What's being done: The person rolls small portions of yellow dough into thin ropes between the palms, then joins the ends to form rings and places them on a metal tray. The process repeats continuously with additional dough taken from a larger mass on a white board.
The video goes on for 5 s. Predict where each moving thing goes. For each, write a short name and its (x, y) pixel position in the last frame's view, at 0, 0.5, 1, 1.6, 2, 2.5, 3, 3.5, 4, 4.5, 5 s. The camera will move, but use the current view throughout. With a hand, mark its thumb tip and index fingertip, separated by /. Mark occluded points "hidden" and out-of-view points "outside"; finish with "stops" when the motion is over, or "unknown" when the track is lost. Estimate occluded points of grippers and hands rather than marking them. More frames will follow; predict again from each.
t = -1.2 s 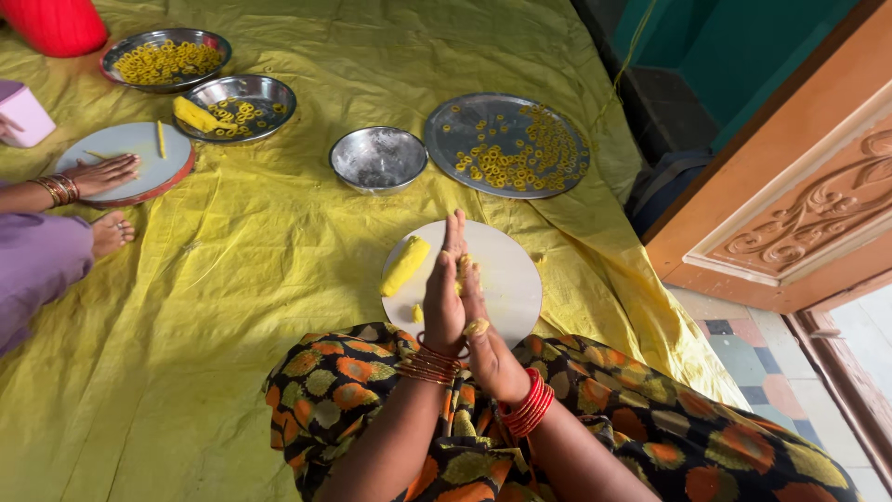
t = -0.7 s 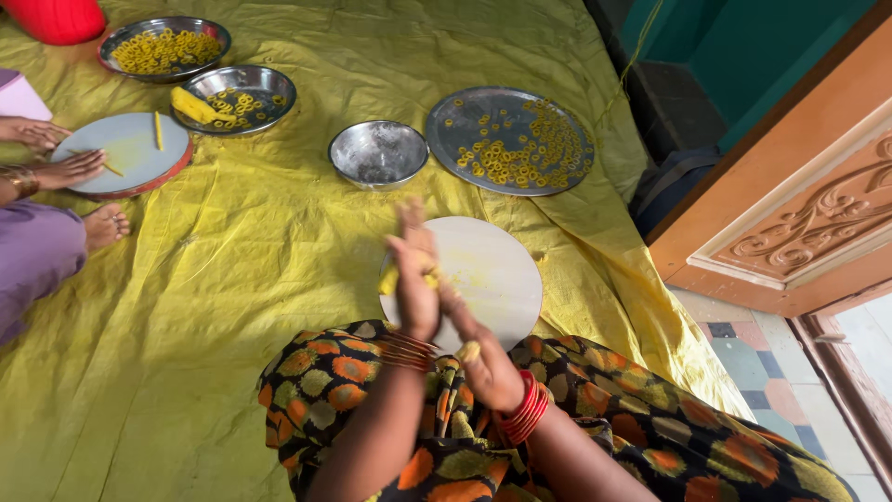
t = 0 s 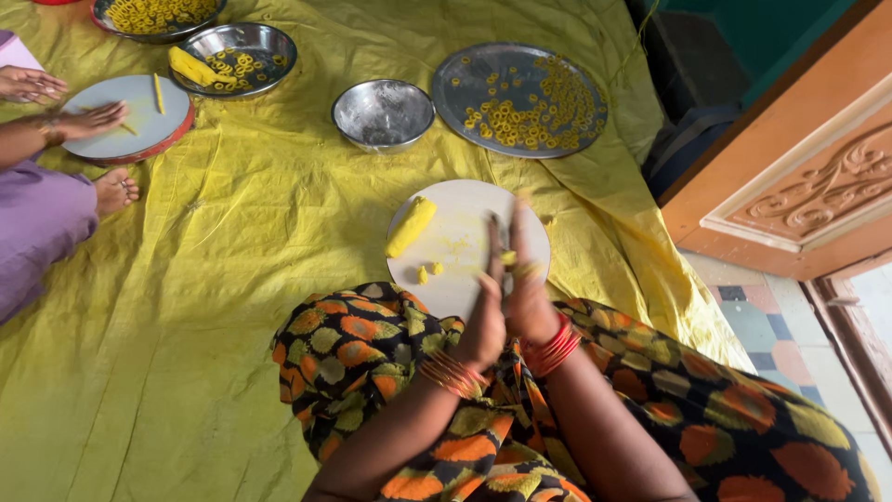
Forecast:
small yellow dough rope: (509, 259) (529, 333) (462, 367) (439, 367) (442, 332) (447, 283) (453, 270) (458, 258) (462, 249) (463, 256) (482, 277)
left hand: (475, 277)/(488, 223) (475, 370)/(522, 269) (374, 393)/(415, 249) (337, 345)/(388, 217) (324, 283)/(406, 182) (361, 328)/(432, 198) (308, 302)/(377, 208) (351, 293)/(447, 206) (481, 273)/(488, 241) (455, 270)/(473, 259) (471, 272)/(484, 271)
right hand: (514, 264)/(518, 201) (560, 380)/(540, 263) outside/(472, 353) outside/(444, 357) (430, 425)/(408, 223) (444, 340)/(453, 173) (397, 415)/(367, 263) (406, 274)/(410, 143) (441, 189)/(434, 99) (512, 258)/(464, 166) (501, 277)/(445, 251)

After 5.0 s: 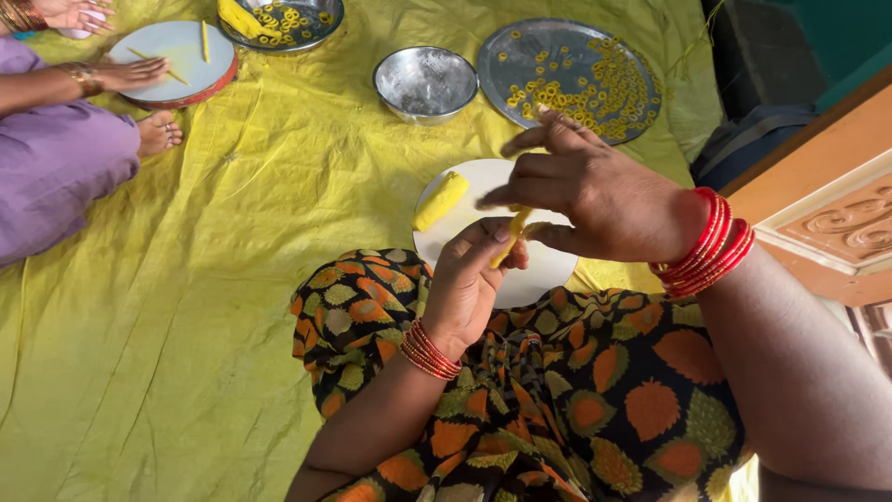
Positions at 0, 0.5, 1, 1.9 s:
small yellow dough rope: (511, 236) (536, 216) (543, 220) (558, 175)
left hand: (501, 232)/(514, 234) (504, 234)/(516, 243) (506, 238)/(511, 244) (481, 222)/(484, 221)
right hand: (529, 236)/(481, 202) (534, 239)/(521, 208) (537, 242)/(530, 210) (570, 177)/(558, 161)

